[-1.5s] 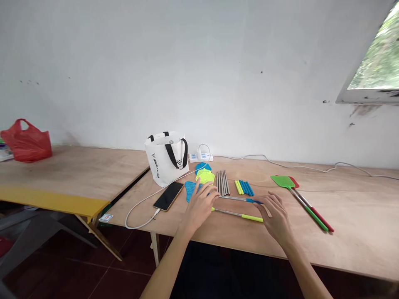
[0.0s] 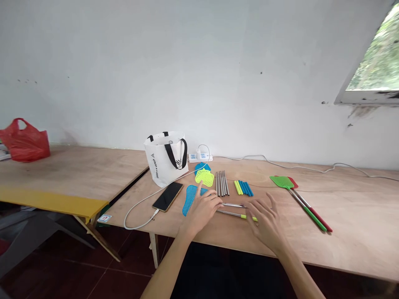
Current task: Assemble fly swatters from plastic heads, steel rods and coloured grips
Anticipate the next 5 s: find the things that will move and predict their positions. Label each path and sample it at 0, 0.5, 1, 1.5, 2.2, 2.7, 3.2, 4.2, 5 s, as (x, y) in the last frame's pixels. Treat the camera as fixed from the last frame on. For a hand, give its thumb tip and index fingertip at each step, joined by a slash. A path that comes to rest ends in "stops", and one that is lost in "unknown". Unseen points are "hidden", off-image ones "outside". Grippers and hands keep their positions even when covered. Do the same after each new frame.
blue fly swatter: (224, 204) (232, 203) (239, 199) (243, 202) (231, 213) (231, 215) (231, 214) (234, 206) (245, 203)
left hand: (223, 203)/(223, 207) (216, 202)/(217, 207) (199, 197)/(199, 200) (211, 200)/(212, 206) (230, 213)/(226, 219) (230, 214)/(225, 221) (230, 216)/(227, 220) (221, 206)/(215, 211) (207, 199)/(204, 205)
right hand: (248, 209)/(239, 204) (254, 206)/(252, 206) (292, 205)/(289, 202) (283, 207)/(280, 203) (235, 216)/(235, 215) (234, 217)/(240, 224) (236, 216)/(237, 219) (253, 209)/(254, 212) (296, 210)/(293, 205)

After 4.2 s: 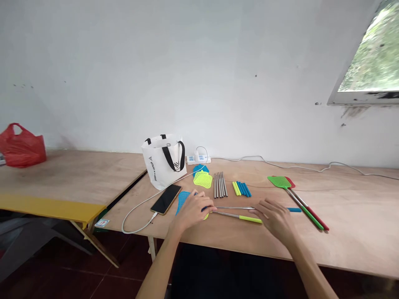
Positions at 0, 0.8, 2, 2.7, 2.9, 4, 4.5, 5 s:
blue fly swatter: (232, 208) (243, 204) (226, 214) (223, 205) (223, 204) (222, 211) stops
lime-yellow fly swatter: (224, 214) (224, 214) (224, 214) (224, 214) (224, 214) (222, 208) stops
left hand: (219, 208)/(213, 213) (205, 200)/(202, 207) (225, 214)/(219, 219) (213, 205)/(217, 207) (214, 205)/(217, 207) (212, 211)/(216, 213) (210, 209)/(214, 211) (213, 209)/(216, 210)
right hand: (251, 210)/(252, 213) (293, 210)/(290, 205) (235, 217)/(229, 212) (246, 208)/(243, 210) (245, 209)/(243, 211) (244, 213)/(241, 213) (242, 213)/(239, 211) (241, 211)/(239, 210)

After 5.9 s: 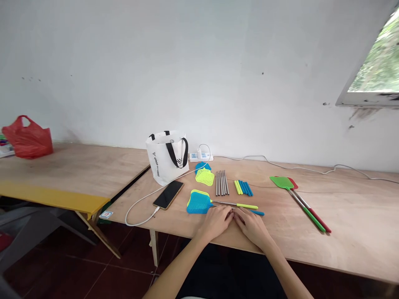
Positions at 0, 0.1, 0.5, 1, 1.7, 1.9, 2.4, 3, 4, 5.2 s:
blue fly swatter: (223, 207) (223, 207) (223, 207) (223, 207) (223, 207) (223, 207) (223, 207) (224, 213) (293, 203) (290, 200)
lime-yellow fly swatter: (223, 203) (223, 203) (223, 203) (223, 203) (223, 203) (223, 203) (223, 203) (222, 205) (298, 202) (295, 199)
left hand: (232, 214)/(231, 217) (232, 214)/(231, 217) (232, 213)/(231, 217) (231, 216)/(231, 216) (231, 215)/(230, 216) (231, 216)/(230, 216) (231, 216)/(230, 216) (237, 223)/(238, 224) (239, 228)/(239, 230) (238, 228)/(239, 229)
right hand: (236, 214)/(232, 216) (236, 214)/(232, 216) (236, 214)/(232, 217) (236, 215)/(232, 218) (236, 215)/(232, 217) (236, 215)/(231, 217) (238, 213)/(234, 212) (239, 214)/(237, 219) (300, 207)/(301, 211) (297, 204)/(298, 206)

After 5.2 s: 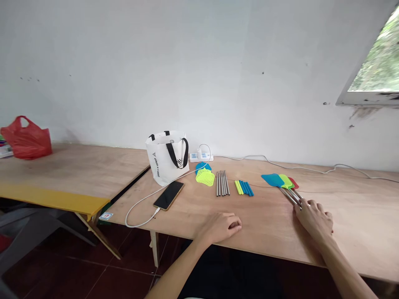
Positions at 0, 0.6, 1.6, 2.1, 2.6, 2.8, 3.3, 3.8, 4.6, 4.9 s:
stack of lime-yellow swatter heads: (205, 177) (205, 177) (205, 177) (204, 188) (199, 196) (197, 195) (191, 201) stops
lime-yellow grip: (238, 188) (238, 188) (238, 189) (239, 190) (244, 208) stops
lime-yellow grip: (240, 187) (240, 187) (241, 188) (242, 190) (247, 207) stops
left hand: (239, 228)/(240, 229) (239, 228)/(240, 229) (214, 183)/(209, 174) (213, 196)/(208, 188) (207, 205)/(201, 191) (211, 197)/(206, 188) (202, 207)/(205, 206) (201, 210)/(199, 198) (208, 209)/(203, 193) (211, 207)/(210, 192)
right hand: (298, 204)/(299, 206) (244, 191)/(241, 186) (240, 196)/(236, 190) (242, 197)/(237, 192) (249, 219)/(242, 209) stops

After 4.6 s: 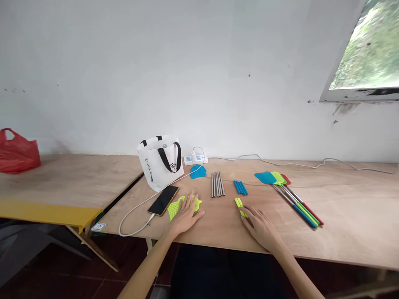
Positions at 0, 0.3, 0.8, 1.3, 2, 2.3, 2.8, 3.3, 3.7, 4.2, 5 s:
lime-yellow grip: (239, 208) (238, 207) (238, 207) (239, 207) (239, 207) (239, 207) (241, 207) (248, 210) (249, 208) (269, 202) (235, 184)
lime-yellow grip: (241, 207) (241, 206) (241, 206) (242, 206) (241, 206) (241, 206) (244, 205) (253, 204) (252, 208) (271, 200) (237, 183)
steel rod: (219, 184) (219, 184) (219, 184) (219, 184) (220, 183) (222, 183) (225, 184) (234, 191) (237, 192) (229, 191) (236, 217)
steel rod: (217, 184) (217, 184) (217, 184) (217, 184) (218, 183) (219, 184) (222, 184) (226, 186) (230, 187) (223, 188) (232, 216)
bunch of blue grips: (241, 188) (241, 188) (241, 188) (241, 188) (241, 188) (241, 188) (241, 188) (241, 188) (241, 188) (241, 188) (228, 185)
left hand: (203, 211)/(198, 196) (207, 209)/(204, 194) (229, 194)/(224, 185) (232, 198)/(227, 188) (234, 193)/(227, 182) (230, 190)/(229, 184) (229, 193)/(234, 189) (235, 202)/(239, 195) (235, 200)/(240, 196) (231, 200)/(232, 195) (240, 228)/(242, 225)
right hand: (243, 217)/(237, 208) (244, 217)/(238, 208) (244, 217)/(237, 208) (244, 217)/(237, 208) (244, 216)/(238, 209) (243, 217)/(238, 209) (253, 216)/(243, 208) (257, 211)/(254, 210) (259, 211)/(254, 210) (274, 206)/(270, 205) (238, 189)/(236, 187)

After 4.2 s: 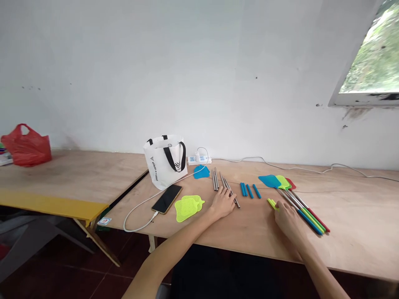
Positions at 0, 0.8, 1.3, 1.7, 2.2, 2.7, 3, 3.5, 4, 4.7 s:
lime-yellow grip: (272, 205) (239, 186) (245, 197) (255, 206) (253, 207) (254, 210) (252, 210) (253, 210) (252, 213) (254, 208)
lime-yellow grip: (275, 203) (241, 185) (247, 195) (257, 204) (255, 205) (255, 207) (253, 207) (253, 207) (253, 211) (257, 205)
steel rod: (232, 193) (239, 219) (222, 210) (238, 223) (216, 209) stops
steel rod: (226, 189) (235, 217) (220, 211) (236, 224) (215, 212) stops
bunch of blue grips: (250, 190) (232, 186) stops
left hand: (234, 202)/(235, 197) (243, 230)/(245, 227) (224, 213)/(227, 210) (240, 225)/(247, 226) (222, 210)/(224, 209) (223, 214)/(227, 211) (223, 212)/(221, 210) (222, 212)/(222, 210) (221, 216)/(222, 214) (223, 212)/(226, 212)
right hand: (278, 210)/(274, 209) (241, 191)/(239, 189) (252, 202)/(247, 200) (263, 210)/(256, 205) (260, 212)/(254, 205) (262, 213)/(254, 205) (256, 210)/(251, 210) (257, 211)/(253, 207) (254, 213)/(252, 210) (260, 207)/(257, 205)

